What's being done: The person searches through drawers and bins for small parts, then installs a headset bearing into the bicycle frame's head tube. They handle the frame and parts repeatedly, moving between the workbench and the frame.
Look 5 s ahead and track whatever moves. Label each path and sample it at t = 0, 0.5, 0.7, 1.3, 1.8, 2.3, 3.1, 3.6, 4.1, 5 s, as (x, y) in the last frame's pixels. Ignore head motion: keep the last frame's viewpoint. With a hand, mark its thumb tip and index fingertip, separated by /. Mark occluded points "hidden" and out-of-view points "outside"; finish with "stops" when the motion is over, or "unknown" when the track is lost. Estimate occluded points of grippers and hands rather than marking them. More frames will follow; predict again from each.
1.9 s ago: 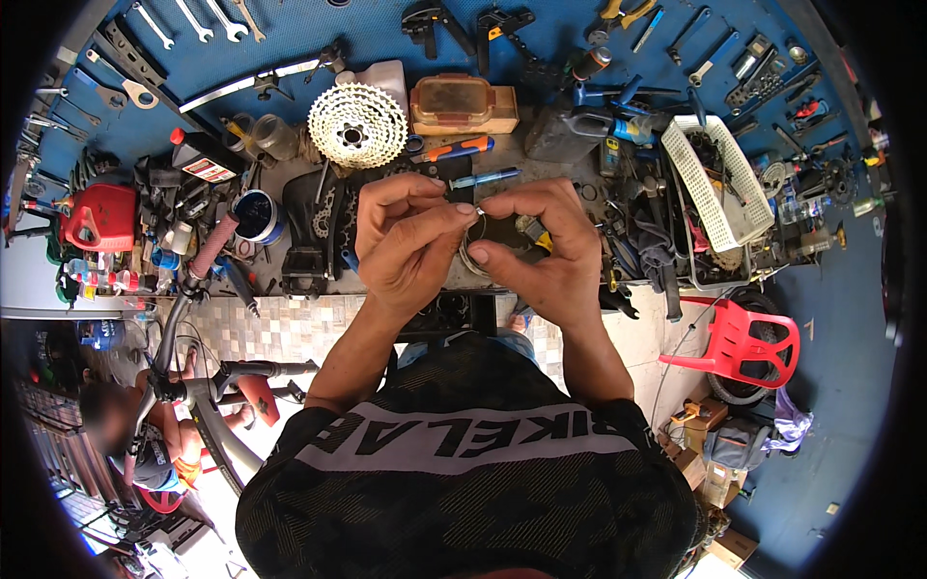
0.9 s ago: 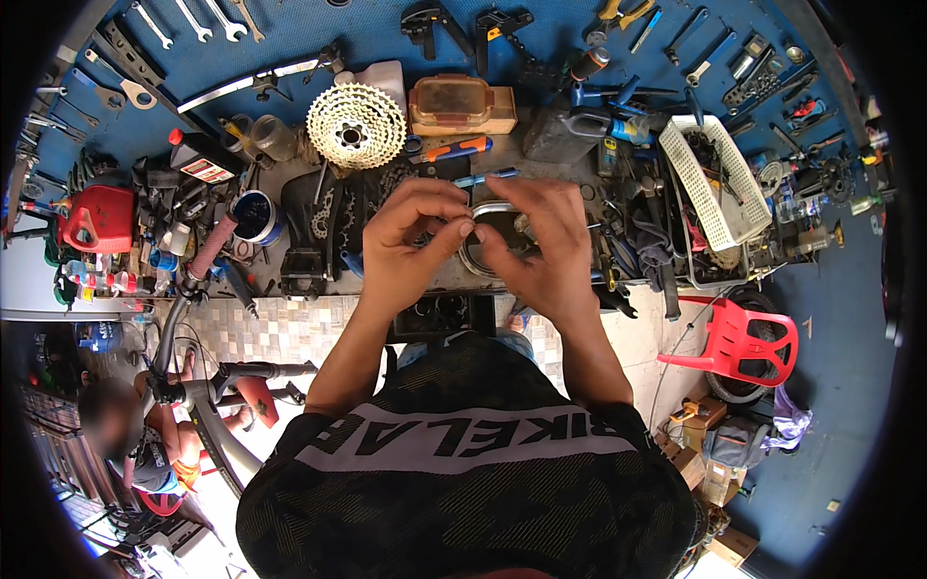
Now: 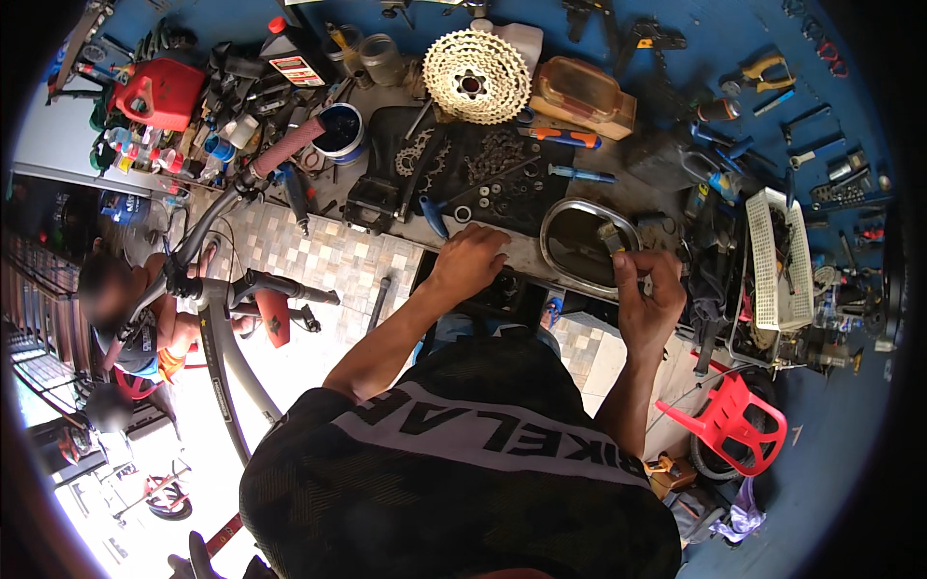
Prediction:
left hand: (502, 258)/(505, 241) (509, 258)/(499, 243) (513, 256)/(504, 233) (595, 307)/(590, 301) (677, 415)/(671, 433) (709, 479)/(694, 479) (749, 455)/(749, 446) (762, 424)/(762, 414) (769, 383)/(767, 373) (780, 379)/(779, 369)
right hand: (615, 258)/(624, 263) (615, 259)/(622, 261) (610, 257)/(618, 244) (665, 332)/(671, 331) (680, 471)/(708, 464) (677, 477)/(704, 481) (730, 466)/(735, 464) (774, 422)/(783, 414) (791, 380)/(788, 381) (793, 328)/(793, 322)

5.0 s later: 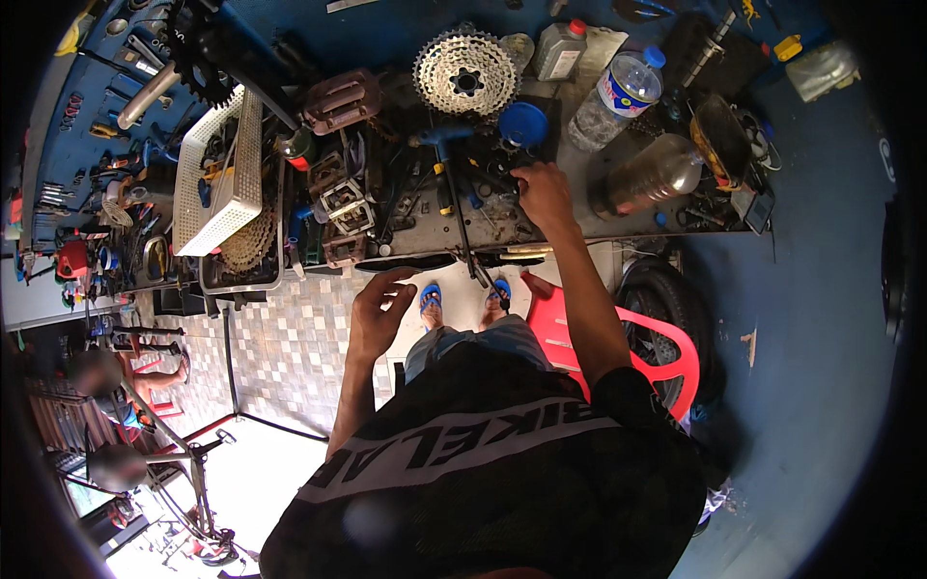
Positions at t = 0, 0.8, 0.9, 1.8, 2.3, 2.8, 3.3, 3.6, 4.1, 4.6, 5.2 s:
blue T-handle wrench: (442, 146) (442, 146) (443, 148) (551, 125) (477, 194) (475, 203) (467, 211) (466, 212) (468, 212) (468, 211) hidden
left hand: (411, 289)/(408, 272) (398, 283)/(394, 265) (398, 284)/(394, 265) (397, 281)/(391, 262) (415, 312)/(406, 292) (365, 271)/(351, 246) (347, 249)/(348, 235) (341, 237)/(339, 217) (342, 234)/(339, 217) (348, 238)/(343, 223) (365, 273)/(353, 251)
right hand: (520, 182)/(515, 172) (446, 176)/(462, 165) (446, 176)/(461, 164) (558, 149)/(555, 150) (511, 201)/(509, 191) (509, 213)/(506, 194) (503, 218)/(503, 196) (501, 219)/(501, 198) (506, 223)/(506, 204) (495, 223)/(494, 204) (424, 228)/(420, 214)

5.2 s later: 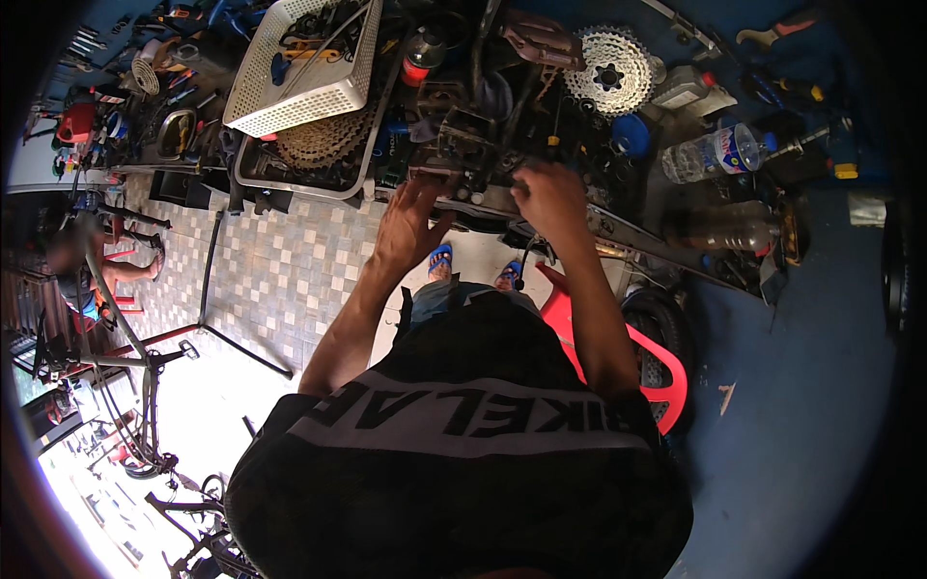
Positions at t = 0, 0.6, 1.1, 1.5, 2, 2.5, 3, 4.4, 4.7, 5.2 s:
left hand: (447, 214)/(446, 187) (417, 239)/(413, 219) (413, 235)/(413, 214) (412, 237)/(411, 217) (437, 237)/(439, 217) (455, 243)/(460, 222) (477, 228)/(485, 213) (599, 254)/(589, 238) stops
right hand: (517, 191)/(518, 176) (504, 192)/(511, 160) (509, 206)/(517, 173) (497, 205)/(503, 191) (504, 210)/(521, 190) (504, 211)/(515, 203) (503, 226)/(507, 213) (743, 227)/(748, 227) (743, 212)/(754, 216) (752, 191)/(770, 194)

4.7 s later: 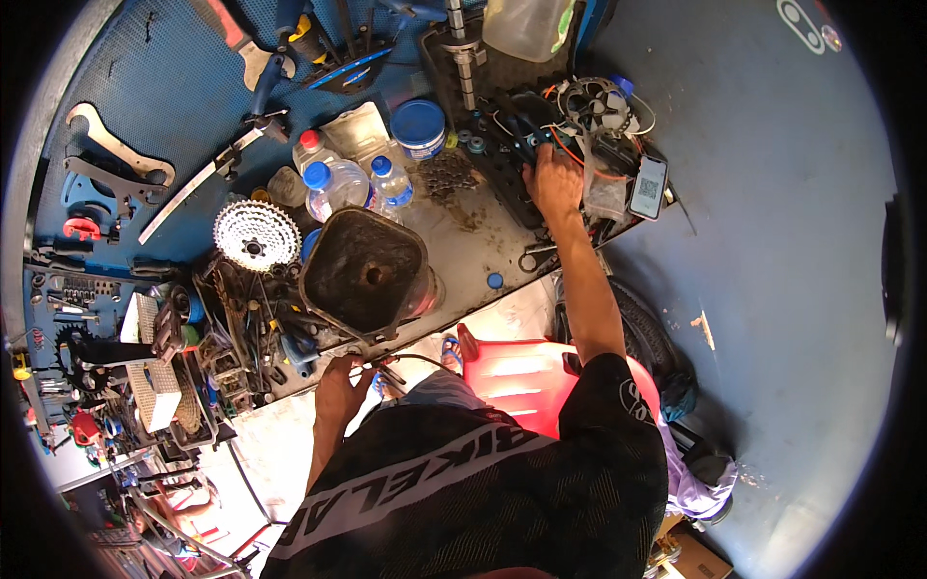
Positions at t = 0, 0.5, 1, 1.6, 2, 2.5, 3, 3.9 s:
right hand: (527, 163)/(543, 152) (518, 130)/(546, 105) (542, 109)/(562, 95) (666, 182)/(663, 163) (671, 181)/(672, 174) (659, 185)/(654, 171) (660, 186)/(653, 171) (618, 128)/(622, 113)

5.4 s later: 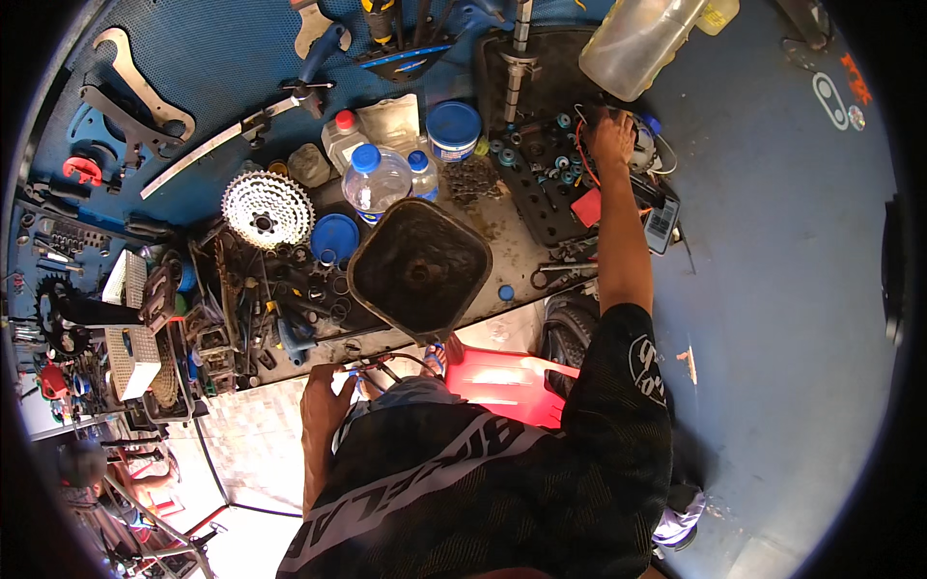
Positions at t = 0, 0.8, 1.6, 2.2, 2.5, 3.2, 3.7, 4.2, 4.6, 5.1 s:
left hand: (353, 380)/(338, 367) (353, 384)/(339, 371) (358, 390)/(346, 377) (369, 387)/(356, 372) (369, 388)/(356, 373) (365, 390)/(353, 377) (367, 390)/(356, 377) (366, 389)/(355, 378) (371, 388)/(358, 375) (359, 391)/(348, 372)
right hand: (585, 127)/(597, 113) (555, 169)/(553, 160) (567, 163)/(560, 156) (596, 175)/(601, 175) (605, 180)/(616, 188) (597, 177)/(599, 175) (565, 193)/(560, 173) (570, 190)/(560, 176) (566, 195)/(562, 191) (561, 235)/(583, 253)

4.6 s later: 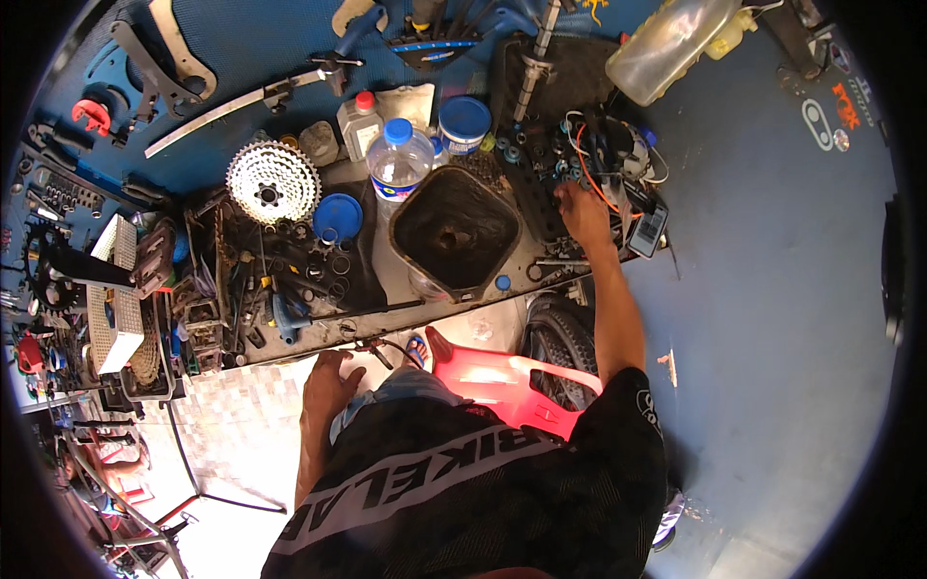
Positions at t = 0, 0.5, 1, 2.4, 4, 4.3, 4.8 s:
left hand: (362, 373)/(349, 359) (349, 376)/(337, 356) (345, 383)/(333, 364) (275, 388)/(292, 376) (271, 404)/(269, 390) (262, 390)/(260, 376) (218, 410)/(214, 400)
right hand: (564, 194)/(560, 191) (560, 229)/(578, 249) (544, 147)/(538, 154) (347, 373)/(324, 393) (555, 269)/(554, 262) (579, 230)/(580, 224) (332, 372)/(341, 362)

